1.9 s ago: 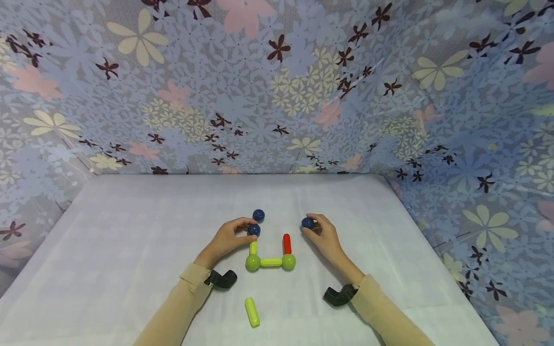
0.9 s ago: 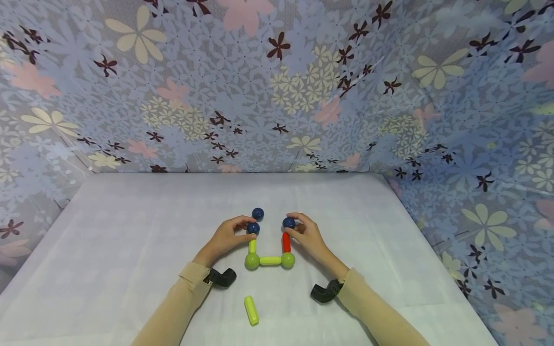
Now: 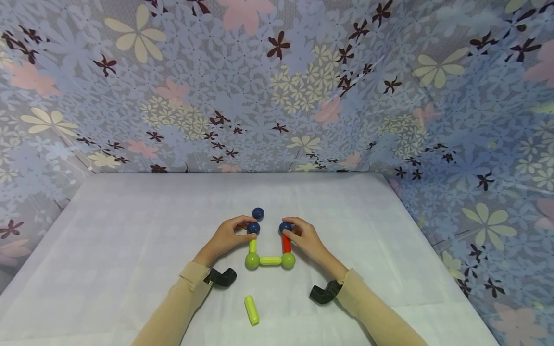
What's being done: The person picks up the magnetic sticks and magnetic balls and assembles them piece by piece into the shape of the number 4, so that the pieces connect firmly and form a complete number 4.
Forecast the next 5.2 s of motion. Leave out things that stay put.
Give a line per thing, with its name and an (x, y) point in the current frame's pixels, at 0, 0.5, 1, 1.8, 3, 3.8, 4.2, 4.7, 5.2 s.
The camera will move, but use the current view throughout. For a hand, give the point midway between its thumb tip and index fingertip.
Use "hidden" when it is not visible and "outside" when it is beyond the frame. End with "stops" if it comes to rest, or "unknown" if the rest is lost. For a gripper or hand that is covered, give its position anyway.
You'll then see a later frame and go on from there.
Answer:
lime green magnetic stick: (252, 310) (252, 310) (252, 310) (252, 310) (251, 310) (261, 300) (276, 289) (288, 283) (289, 281)
right hand: (290, 225) (293, 222) (288, 242) (263, 290) (252, 303) (263, 302) (278, 292) (290, 287) (291, 283)

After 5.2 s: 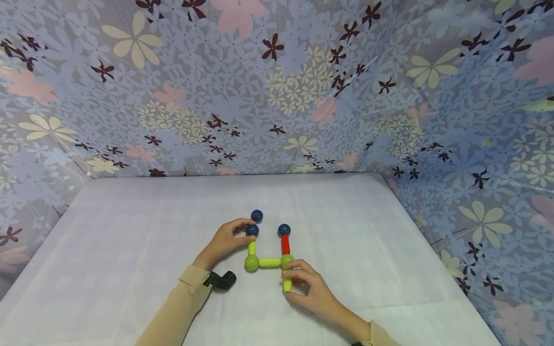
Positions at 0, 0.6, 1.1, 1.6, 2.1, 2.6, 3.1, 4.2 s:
right hand: (289, 284) (296, 272) (299, 246) (289, 228) (277, 214) (265, 209) (261, 215) (267, 221)

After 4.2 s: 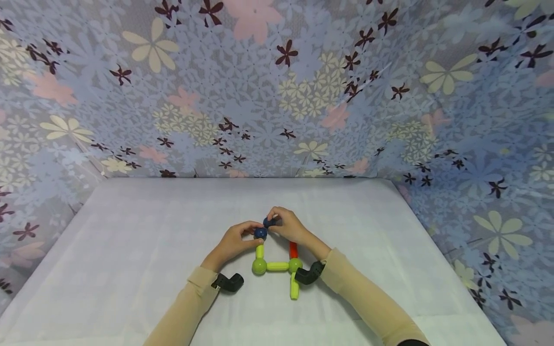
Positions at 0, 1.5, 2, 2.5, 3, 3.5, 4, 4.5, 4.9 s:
blue magnetic ball: (269, 222) (289, 243) (293, 269) (298, 295) (297, 308) (295, 310) (295, 306) (298, 305) (300, 303)
right hand: (275, 224) (294, 242) (299, 268) (303, 294) (300, 307) (298, 308) (298, 306) (299, 303) (300, 302)

